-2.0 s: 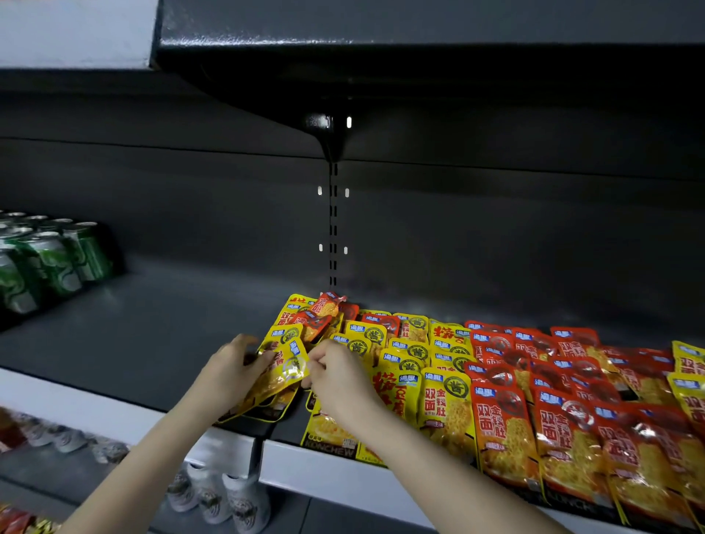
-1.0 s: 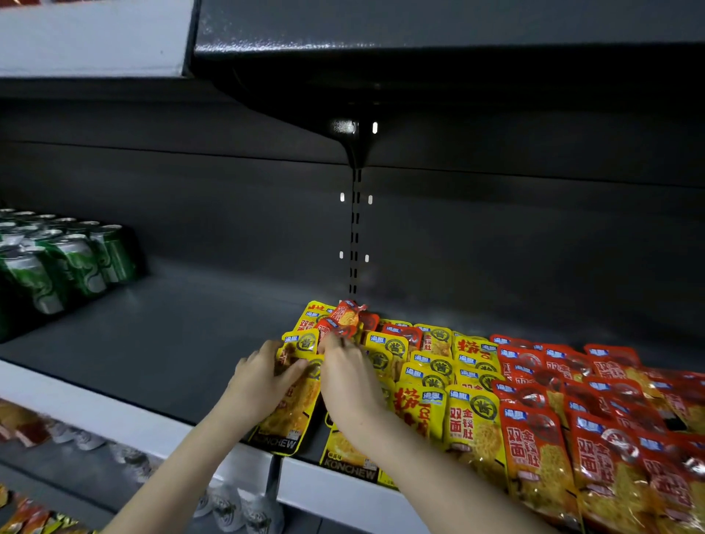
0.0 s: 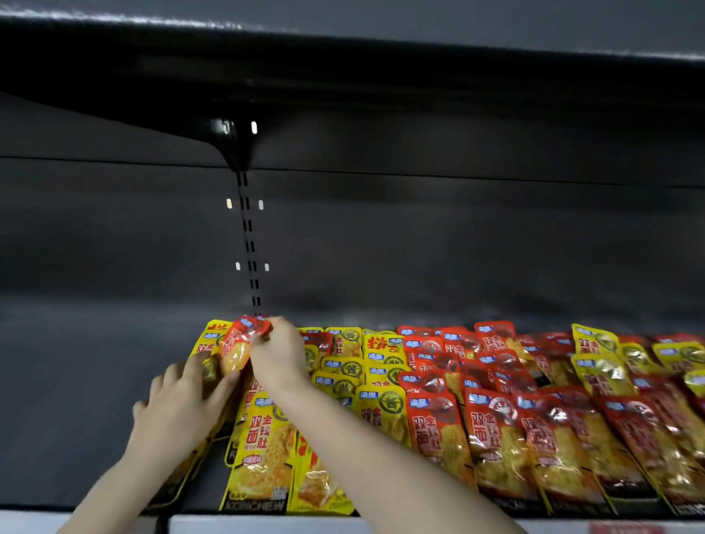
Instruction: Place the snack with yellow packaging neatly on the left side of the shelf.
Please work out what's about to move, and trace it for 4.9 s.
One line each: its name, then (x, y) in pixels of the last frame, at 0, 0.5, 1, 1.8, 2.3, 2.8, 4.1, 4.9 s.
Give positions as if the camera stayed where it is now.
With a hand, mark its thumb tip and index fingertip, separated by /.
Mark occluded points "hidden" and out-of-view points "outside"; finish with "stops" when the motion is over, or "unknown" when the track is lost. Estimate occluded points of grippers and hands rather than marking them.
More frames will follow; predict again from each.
red Konchew snack pouch: (238, 344) (308, 348) (466, 351) (572, 362) (600, 436) (607, 450) (591, 449) (589, 451)
yellow Konchew snack pouch: (187, 457) (170, 440) stops
left hand: (235, 369)/(207, 359) (304, 335)/(295, 326) (466, 331)/(456, 324) (570, 340)/(551, 333) (614, 408)/(583, 369) (630, 456)/(567, 378) (557, 365)/(553, 360) (570, 348)/(576, 340)
right hand: (258, 333)/(258, 325) (330, 313)/(322, 306) (481, 319)/(472, 307) (609, 372)/(589, 364) (612, 405)/(597, 361) (613, 428)/(586, 389) (604, 482)/(573, 400) (612, 365)/(613, 351)

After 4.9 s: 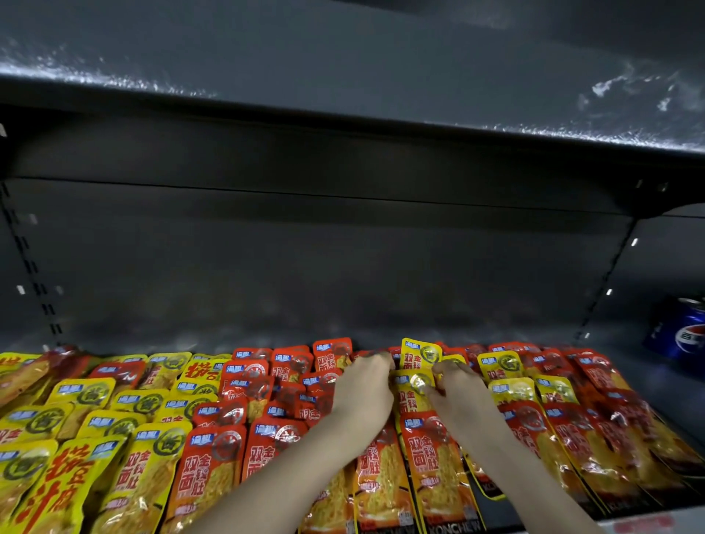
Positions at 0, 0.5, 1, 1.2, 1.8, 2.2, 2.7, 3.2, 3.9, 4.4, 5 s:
yellow Konchew snack pouch: (412, 392) (413, 391) (418, 369) (408, 339) (262, 373) (89, 438) outside outside outside outside outside
left hand: (383, 366)/(394, 357) (381, 359)/(392, 350) (406, 354)/(394, 336) (401, 330)/(394, 323) (259, 358)/(247, 322) (89, 416)/(87, 358) outside outside outside (16, 459)/(22, 407) (20, 458)/(25, 409)
right hand: (424, 380)/(431, 365) (425, 383)/(429, 364) (430, 343)/(433, 339) (426, 320)/(425, 316) (275, 366)/(283, 319) (112, 427)/(133, 361) outside outside (12, 489)/(34, 424) (50, 427)/(60, 434) (60, 421)/(100, 386)

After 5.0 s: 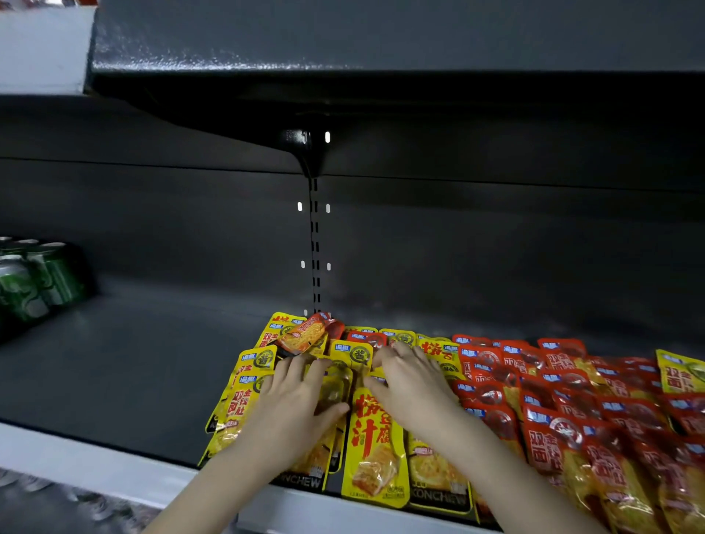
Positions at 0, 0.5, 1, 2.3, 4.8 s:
red Konchew snack pouch: (305, 335) (305, 335) (309, 333) (435, 320) hidden
yellow Konchew snack pouch: (316, 438) (311, 430) (306, 422) stops
left hand: (349, 396)/(334, 358) (368, 420)/(356, 397) (308, 339)/(304, 319) (448, 310)/(449, 302) (667, 390)/(666, 378)
right hand: (362, 373)/(375, 349) (382, 404)/(394, 375) (352, 355)/(359, 344) (461, 288)/(454, 297) outside

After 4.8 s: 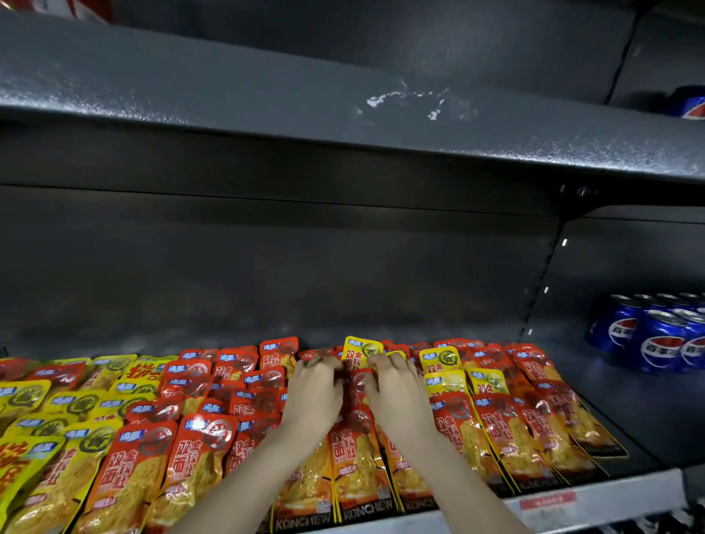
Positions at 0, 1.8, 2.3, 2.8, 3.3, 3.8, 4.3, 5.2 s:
yellow Konchew snack pouch: (361, 353) (359, 346) (382, 328) (276, 344) (136, 402) outside outside outside
left hand: (337, 371)/(344, 360) (343, 363)/(352, 338) (345, 353)/(354, 321) (254, 351)/(247, 315) (117, 413)/(113, 359) outside outside outside

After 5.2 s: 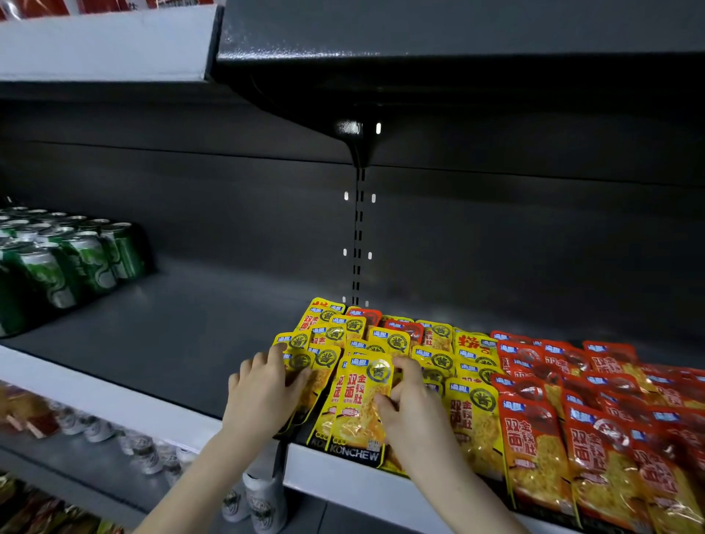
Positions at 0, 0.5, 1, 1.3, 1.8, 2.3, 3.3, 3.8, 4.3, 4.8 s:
yellow Konchew snack pouch: (361, 407) (353, 404) (340, 386) (322, 374) (282, 389) (262, 384) (269, 386) (271, 385) (279, 387) (286, 380)
yellow Konchew snack pouch: (295, 369) (291, 374) (294, 380) (279, 397) (277, 398) (275, 399) (278, 398) (282, 394) (289, 401) (279, 417)
yellow Konchew snack pouch: (290, 342) (290, 342) (290, 342) (290, 342) (290, 342) (290, 342) (290, 342) (306, 337) (312, 341) (305, 357)
yellow Konchew snack pouch: (317, 374) (317, 374) hidden hidden hidden (307, 378) (325, 393) (335, 382) (325, 392) (316, 387)
left hand: (308, 364)/(281, 353) (305, 363)/(286, 352) (307, 363)/(288, 347) (293, 346)/(283, 326) (286, 349)/(288, 345) (271, 355)/(275, 324) (277, 354)/(280, 323) (282, 355)/(283, 323) (290, 356)/(294, 326) (291, 347)/(297, 324)
right hand: (373, 387)/(389, 352) (357, 388)/(364, 362) (353, 371)/(358, 356) (334, 360)/(341, 345) (287, 368)/(296, 349) (270, 396)/(306, 353) (320, 359)/(336, 340) (337, 327)/(333, 321) (324, 342)/(327, 325) (317, 355)/(321, 325)

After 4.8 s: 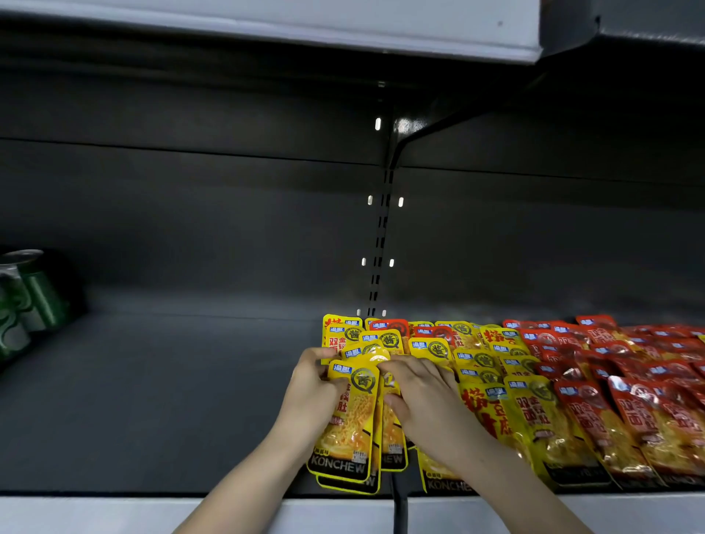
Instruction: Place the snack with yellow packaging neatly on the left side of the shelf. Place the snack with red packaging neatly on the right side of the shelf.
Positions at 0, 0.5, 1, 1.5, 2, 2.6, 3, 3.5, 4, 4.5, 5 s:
yellow Konchew snack pouch: (345, 421) (347, 418) (299, 401) (277, 401) (317, 384) (307, 383) (315, 392) (320, 402) (325, 411) (308, 379) (339, 363)
yellow Konchew snack pouch: (363, 468) (357, 480) (327, 429) (302, 425) (340, 410) (328, 408) (298, 449) (269, 401) (248, 405) stops
yellow Konchew snack pouch: (369, 390) (367, 411) (364, 434) (347, 439) (351, 447) (351, 447) (353, 441) (352, 441) (356, 438) (374, 432) (347, 434)
yellow Konchew snack pouch: (391, 421) (389, 422) (373, 367) (373, 367) (377, 387) (367, 368) (369, 364) (372, 361) (373, 361) hidden hidden
left hand: (341, 381)/(340, 353) (342, 371)/(341, 345) (285, 361)/(290, 338) (263, 363)/(267, 339) (299, 348)/(304, 326) (294, 344)/(291, 328) (315, 366)/(310, 336) (290, 361)/(276, 328) (346, 367)/(325, 338) (293, 334)/(296, 323) (328, 356)/(335, 349)
right hand: (381, 384)/(372, 349) (398, 446)/(387, 389) (376, 407)/(362, 371) (339, 443)/(346, 373) (369, 380)/(363, 364) (361, 387)/(354, 370) (371, 385)/(350, 360) (373, 409)/(353, 383) (375, 389)/(355, 367) (401, 390)/(369, 356) (365, 376)/(347, 367)

